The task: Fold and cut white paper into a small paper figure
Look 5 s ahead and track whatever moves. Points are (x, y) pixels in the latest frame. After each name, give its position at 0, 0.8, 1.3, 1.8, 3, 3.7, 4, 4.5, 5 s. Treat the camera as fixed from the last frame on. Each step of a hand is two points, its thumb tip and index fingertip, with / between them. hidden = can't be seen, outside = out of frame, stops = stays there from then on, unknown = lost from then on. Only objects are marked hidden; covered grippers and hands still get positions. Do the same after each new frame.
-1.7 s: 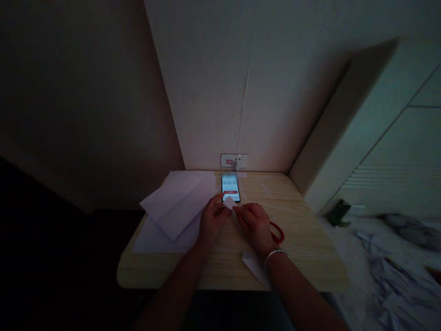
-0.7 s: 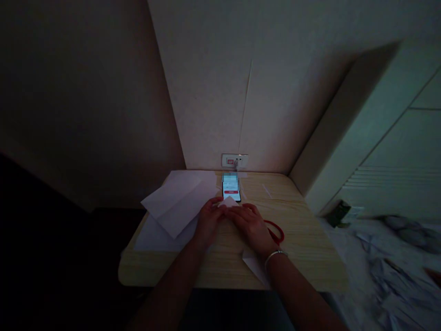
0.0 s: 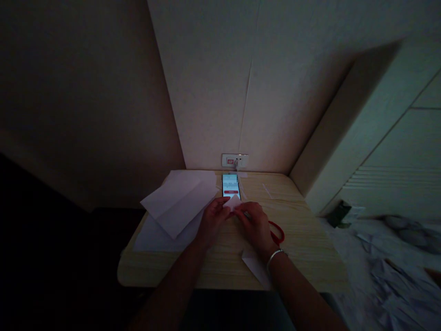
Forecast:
left hand: (231, 208)/(230, 199) (233, 208)/(226, 208) (233, 208)/(225, 205) (233, 209)/(226, 207) (231, 209)/(226, 207) (231, 207)/(223, 203) (230, 207)/(225, 200) (229, 206)/(225, 199) (226, 204)/(223, 202)
right hand: (237, 212)/(235, 212) (240, 209)/(239, 211) (241, 208)/(241, 210) (242, 207)/(242, 209) (241, 208)/(242, 211) (237, 209)/(244, 195) (238, 209)/(243, 196) (241, 207)/(244, 197) (240, 208)/(243, 193)

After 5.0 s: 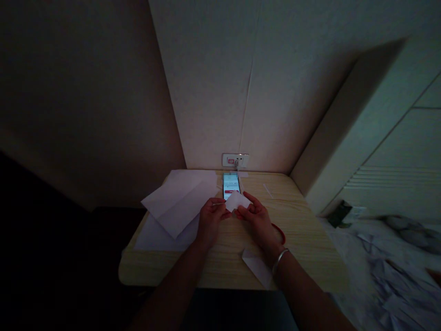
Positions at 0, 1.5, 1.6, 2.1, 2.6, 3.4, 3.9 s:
small folded white paper: (237, 201) (234, 212) (233, 212) (229, 214) (226, 216) (230, 219) (229, 219)
right hand: (240, 207)/(243, 193) (239, 208)/(239, 208) (239, 210)/(238, 209) (237, 217)/(229, 213) (238, 221)/(230, 221) (235, 214)/(237, 213) (233, 215)/(235, 214)

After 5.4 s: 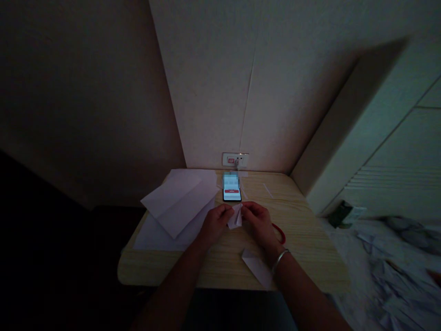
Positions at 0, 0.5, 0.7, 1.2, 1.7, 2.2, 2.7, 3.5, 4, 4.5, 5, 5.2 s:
small folded white paper: (235, 217) (236, 220) (238, 221) (236, 220) (235, 221) (233, 223) (232, 221) (232, 225) (235, 223) (233, 222) (229, 211) (231, 208)
left hand: (233, 210)/(234, 216) (234, 211)/(236, 217) (239, 216)/(238, 218) (238, 214)/(236, 217) (237, 212)/(236, 216) (235, 213)/(234, 217) (235, 211)/(233, 215) (236, 211)/(232, 217) (240, 215)/(236, 217) (238, 214)/(235, 213) (230, 207)/(227, 199) (229, 206)/(224, 203)

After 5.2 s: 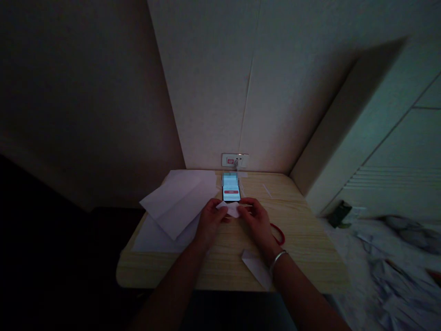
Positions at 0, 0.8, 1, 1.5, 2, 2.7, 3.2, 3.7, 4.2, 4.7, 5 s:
small folded white paper: (231, 209) (231, 207) (230, 207) (230, 208) (235, 209) (237, 205) (239, 205) (238, 206) (237, 208) (238, 208) (228, 206)
left hand: (229, 207)/(223, 204) (232, 207)/(230, 207) (232, 207)/(230, 209) (233, 209)/(230, 209) (237, 212)/(234, 210) (237, 212)/(234, 209) (234, 208)/(232, 212) (236, 211)/(234, 215) (236, 211)/(234, 216) (232, 207)/(233, 208) (228, 205)/(232, 201)
right hand: (240, 208)/(241, 202) (236, 210)/(236, 212) (235, 210)/(236, 213) (235, 211)/(236, 214) (238, 209)/(239, 214) (242, 205)/(241, 208) (245, 204)/(243, 207) (242, 205)/(241, 210) (240, 207)/(240, 213) (243, 210)/(240, 209) (236, 219)/(229, 213)

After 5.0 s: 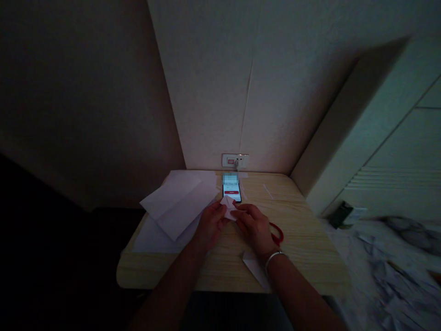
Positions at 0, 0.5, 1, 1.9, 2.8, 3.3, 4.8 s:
small folded white paper: (229, 207) (231, 217) (230, 218) (231, 218) (230, 216) (232, 217) (236, 217)
left hand: (228, 206)/(233, 201) (235, 214)/(233, 206) (234, 213)/(234, 208) (235, 213)/(233, 207) (234, 210)/(233, 208) (237, 211)/(236, 212) (236, 212)/(236, 216)
right hand: (237, 220)/(230, 214) (238, 215)/(234, 204) (239, 216)/(237, 215) (238, 212)/(238, 215) (238, 213)/(238, 217) (238, 212)/(239, 217) (241, 208)/(241, 212)

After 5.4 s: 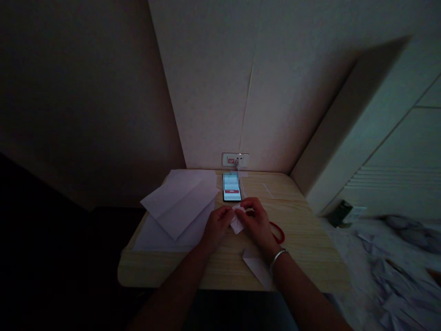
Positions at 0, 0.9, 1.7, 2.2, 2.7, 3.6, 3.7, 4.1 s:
right hand: (239, 210)/(241, 207) (237, 214)/(232, 212) (243, 207)/(239, 202) (239, 209)/(239, 210) (238, 210)/(238, 212) stops

